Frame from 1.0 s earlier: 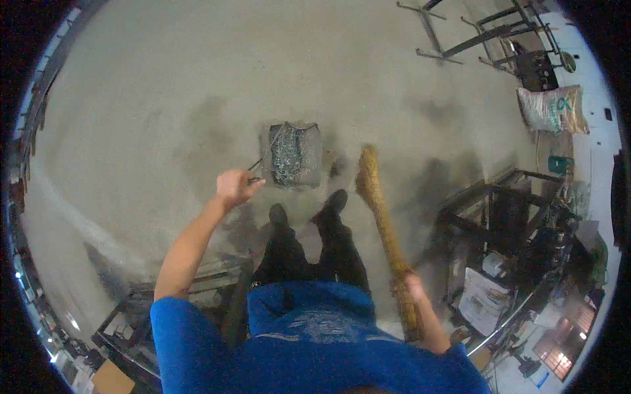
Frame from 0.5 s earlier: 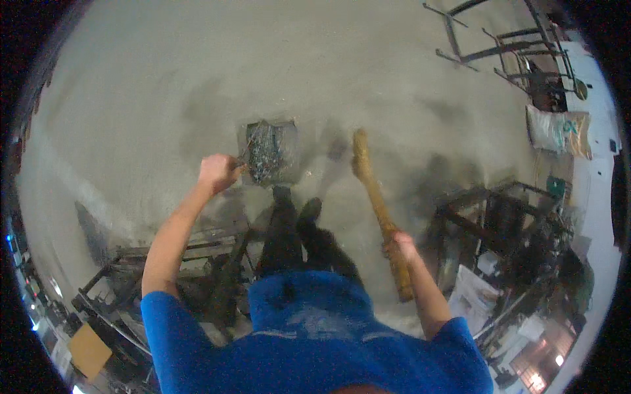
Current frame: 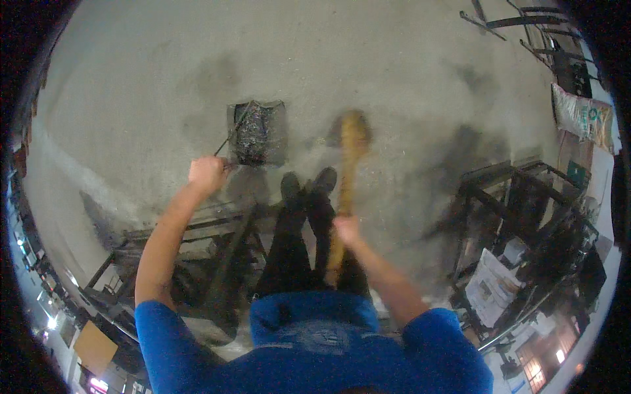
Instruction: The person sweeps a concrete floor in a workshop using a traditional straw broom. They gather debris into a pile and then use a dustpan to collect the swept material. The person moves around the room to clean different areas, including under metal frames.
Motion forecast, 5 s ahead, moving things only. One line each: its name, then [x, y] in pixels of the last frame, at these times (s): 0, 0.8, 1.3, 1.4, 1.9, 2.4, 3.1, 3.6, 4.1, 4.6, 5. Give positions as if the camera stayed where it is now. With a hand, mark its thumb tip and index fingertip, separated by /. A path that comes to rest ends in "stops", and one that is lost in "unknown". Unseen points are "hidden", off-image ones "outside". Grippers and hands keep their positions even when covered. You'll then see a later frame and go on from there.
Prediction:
straw broom: [347, 192] [377, 190] [290, 106] [301, 107] [470, 233] [386, 60] [455, 162] [401, 24] [462, 220] [431, 215] [406, 299]
long-handled metal dustpan: [256, 133] [245, 141] [240, 162] [232, 171] [225, 168] [213, 98] [233, 74] [267, 53] [305, 33] [326, 62] [321, 83]
left hand: [237, 164]/[232, 162] [194, 191]/[185, 195] [162, 243]/[159, 243] [154, 252]/[151, 250] [121, 236]/[129, 250] [117, 198]/[127, 206] [128, 141]/[130, 153] [107, 147]/[113, 159] [98, 53]/[97, 65] outside unknown
right hand: [348, 220]/[351, 207] [398, 251]/[391, 234] [309, 113]/[299, 116] [329, 119]/[319, 119] [473, 242]/[468, 234] [400, 89]/[394, 87] [460, 180]/[453, 178] [417, 49]/[410, 49] [457, 244]/[450, 238] [421, 251]/[411, 241] [393, 310]/[392, 306]

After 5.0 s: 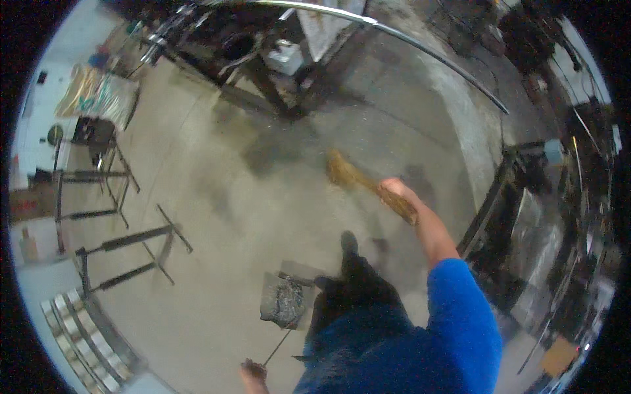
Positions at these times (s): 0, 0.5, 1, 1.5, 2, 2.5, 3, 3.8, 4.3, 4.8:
straw broom: [371, 184] [407, 271] [384, 366] [406, 288] outside outside outside outside outside outside
long-handled metal dustpan: [285, 299] [270, 278] [282, 277] [286, 280] [303, 311] [350, 353] [410, 383] outside outside outside
left hand: [246, 358]/[251, 361] [218, 321]/[219, 326] [196, 302]/[195, 307] [203, 289]/[201, 296] [265, 288]/[264, 293] [350, 343]/[347, 343] [426, 372]/[423, 373] outside outside outside
right hand: [383, 191]/[381, 191] [400, 301]/[401, 289] [383, 363]/[381, 361] [398, 304]/[396, 296] outside outside outside outside outside outside

